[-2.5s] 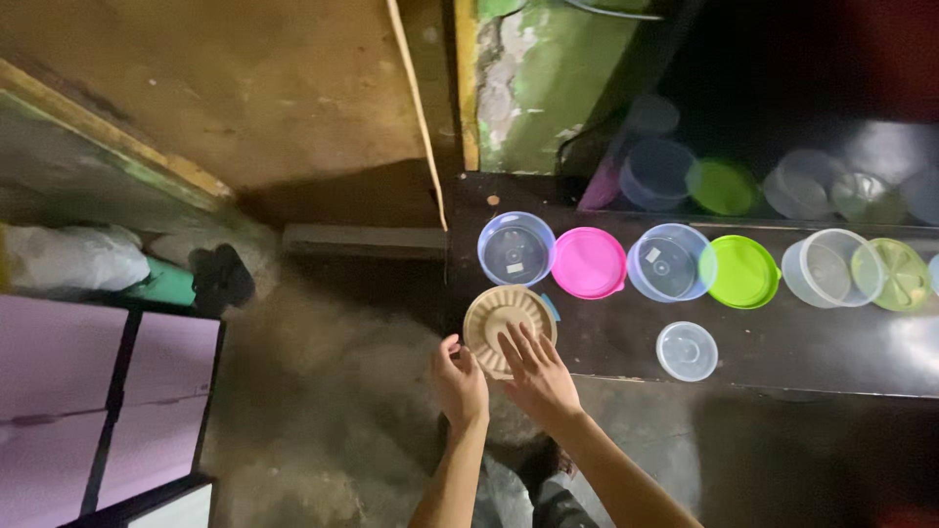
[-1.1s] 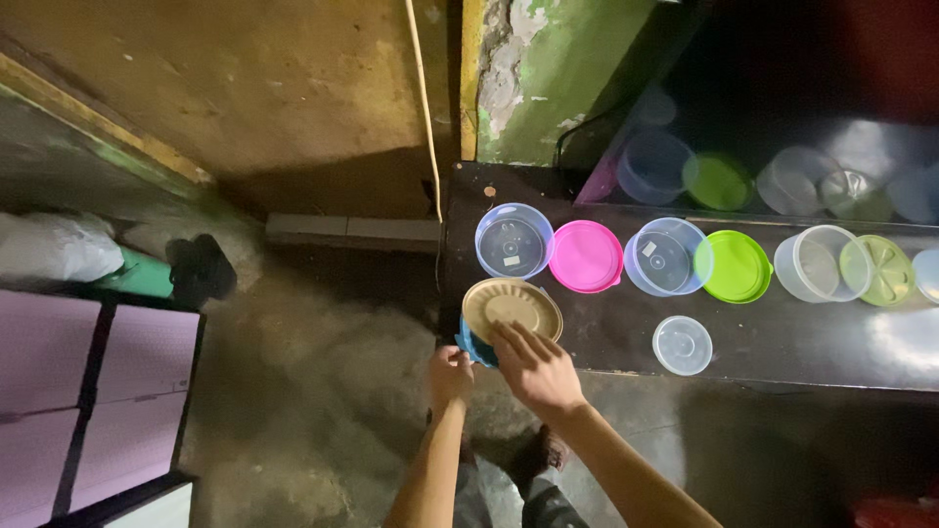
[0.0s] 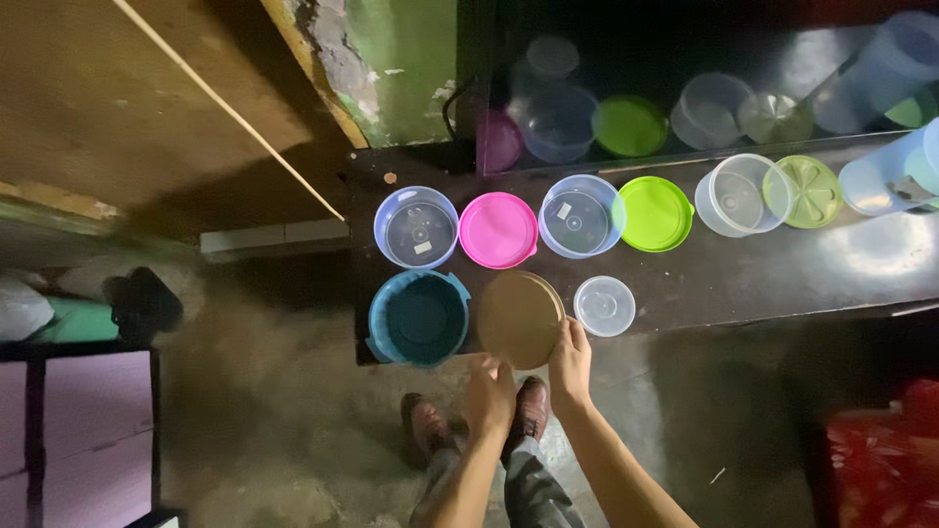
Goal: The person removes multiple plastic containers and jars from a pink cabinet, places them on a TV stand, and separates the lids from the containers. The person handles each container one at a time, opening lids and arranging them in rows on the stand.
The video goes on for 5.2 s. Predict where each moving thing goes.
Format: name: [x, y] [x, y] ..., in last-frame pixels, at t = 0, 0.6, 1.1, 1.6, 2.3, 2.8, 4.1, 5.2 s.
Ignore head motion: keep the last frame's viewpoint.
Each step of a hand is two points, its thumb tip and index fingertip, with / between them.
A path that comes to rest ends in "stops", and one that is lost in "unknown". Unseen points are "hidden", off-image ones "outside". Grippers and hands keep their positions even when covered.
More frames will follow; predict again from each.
beige fluted lid: [519, 318] [510, 314] [487, 309] stops
small clear plastic cup: [603, 308] [603, 308] [603, 308] [571, 303] [572, 299] [570, 299] [565, 288] [570, 289]
small clear lid: [605, 305] [605, 305] [605, 305] [573, 300] [572, 296] [570, 296] [565, 285] [570, 286]
left hand: [506, 356]/[487, 350] [496, 353]/[491, 358] [531, 348]/[535, 359] [537, 317]/[529, 314] [536, 319]/[549, 329] [536, 314]/[551, 317] [533, 306]/[549, 303] [538, 313]/[554, 305]
right hand: [565, 322]/[551, 316] [540, 334]/[558, 319] [559, 328]/[567, 307] [555, 335]/[562, 293] [549, 329]/[556, 295] [554, 332]/[557, 305] [548, 322]/[554, 293] [561, 325]/[559, 296]

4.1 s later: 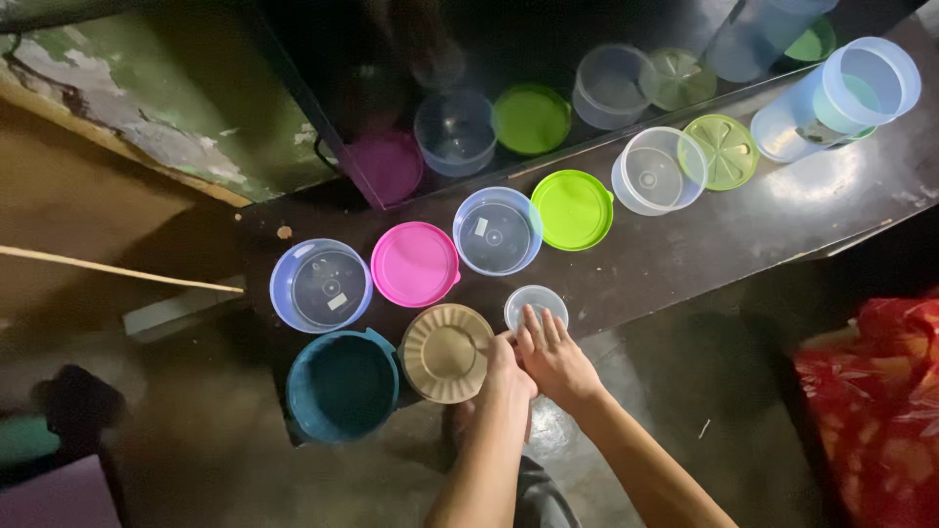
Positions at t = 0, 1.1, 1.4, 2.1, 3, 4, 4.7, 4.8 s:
right hand: [524, 353]/[527, 320] [538, 354]/[531, 324] [534, 361]/[532, 324] [540, 356]/[534, 327] [548, 356]/[536, 321] [553, 353]/[532, 315] [557, 343]/[536, 320] [556, 340]/[537, 318]

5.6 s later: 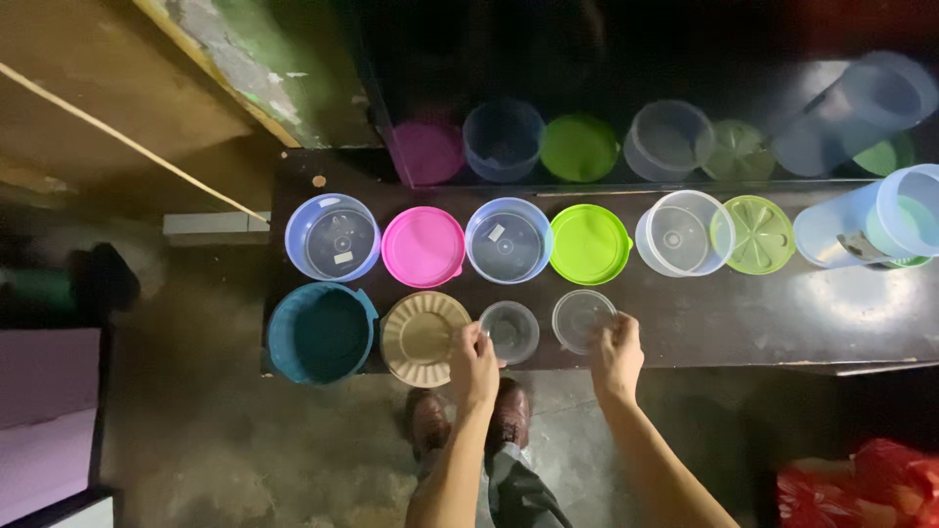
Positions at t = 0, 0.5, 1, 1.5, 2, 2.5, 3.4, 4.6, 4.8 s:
small clear plastic cup: [508, 331] [502, 336] [495, 361] stops
small clear lid: [584, 321] [566, 328] [555, 356] stops
left hand: [485, 333]/[481, 324] [480, 338]/[464, 325] [443, 340]/[424, 323] [154, 467]/[116, 456] outside outside outside outside outside
right hand: [605, 319]/[612, 313] [581, 337]/[602, 324] [526, 336]/[532, 293] [220, 442]/[182, 417] outside outside outside outside outside

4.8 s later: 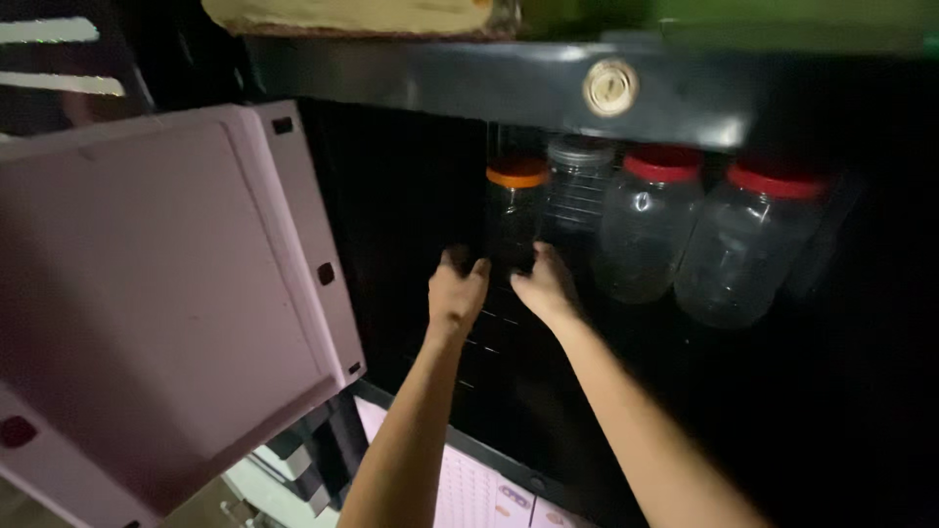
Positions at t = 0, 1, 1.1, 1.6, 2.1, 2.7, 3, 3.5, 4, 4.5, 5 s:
clear jar for the orange lid: [515, 217] [512, 230] [511, 239] [473, 280] outside hidden hidden hidden hidden hidden hidden
orange jar lid: [516, 173] [516, 192] [514, 199] [475, 209] [270, 518] hidden hidden hidden hidden hidden hidden
left hand: [484, 259]/[464, 246] [526, 246]/[492, 223] [524, 257]/[491, 217] [501, 302]/[430, 264] outside unknown
right hand: [517, 271]/[541, 240] [521, 280]/[534, 247] [519, 289]/[533, 253] [536, 282]/[542, 268] [445, 507]/[417, 444] unknown

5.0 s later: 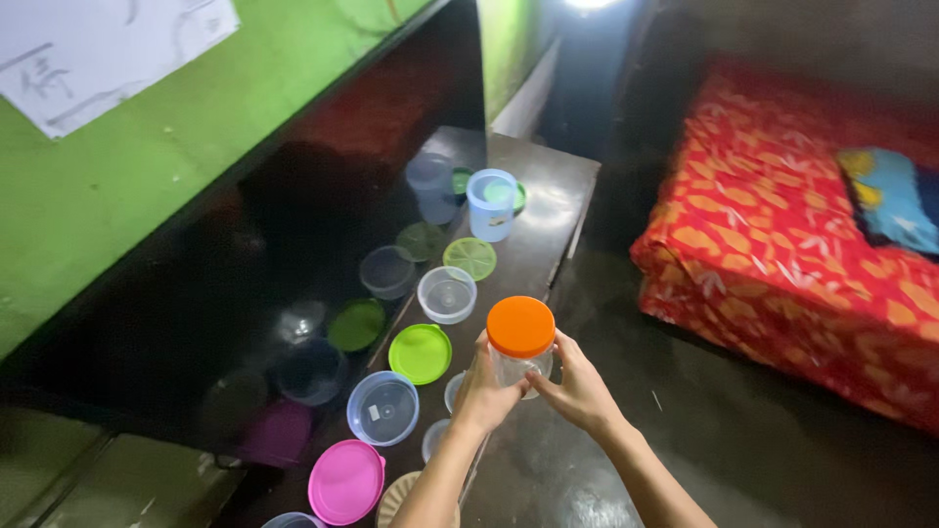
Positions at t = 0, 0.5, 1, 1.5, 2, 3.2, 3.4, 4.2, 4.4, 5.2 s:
clear jar for the orange lid: [521, 362] [479, 281] [464, 298] [464, 309] [462, 312] [448, 305] [451, 311] [453, 305] [452, 304] [448, 290]
orange jar lid: [521, 326] [466, 260] [454, 288] [455, 304] [457, 306] [443, 304] [445, 306] [447, 287] [442, 284] [473, 268]
left hand: [532, 382]/[491, 324] [481, 302]/[449, 267] [459, 334]/[434, 301] [463, 350]/[434, 333] [476, 334]/[426, 329] [466, 313]/[421, 307] [467, 319]/[430, 314] [474, 321]/[429, 319] [478, 324]/[425, 321] [483, 323]/[423, 323]
right hand: [527, 373]/[545, 323] [490, 284]/[483, 243] [479, 288]/[461, 261] [478, 298]/[456, 272] [491, 281]/[467, 256] [453, 332]/[424, 293] [469, 332]/[423, 307] [463, 330]/[427, 317] [459, 332]/[425, 297] [481, 280]/[473, 286]

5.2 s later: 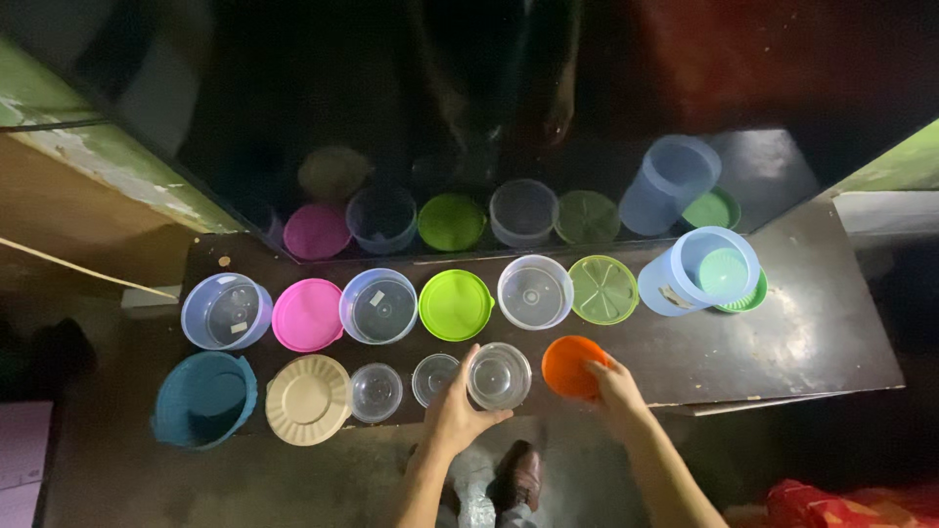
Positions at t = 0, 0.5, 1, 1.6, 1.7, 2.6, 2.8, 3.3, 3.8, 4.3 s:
clear jar for the orange lid: [499, 377] [504, 381] [537, 431] [537, 431] [537, 431] hidden hidden hidden hidden hidden
orange jar lid: [575, 367] [552, 375] [590, 413] [590, 413] [590, 413] hidden hidden hidden hidden hidden
left hand: [511, 417]/[472, 343] [512, 424]/[464, 346] [496, 433]/[445, 357] [360, 417]/[328, 389] [317, 437]/[287, 410] outside outside outside outside unknown
right hand: [588, 360]/[580, 350] [562, 377]/[575, 362] [578, 371]/[593, 349] [449, 347]/[437, 314] [390, 391]/[371, 354] outside outside outside outside outside

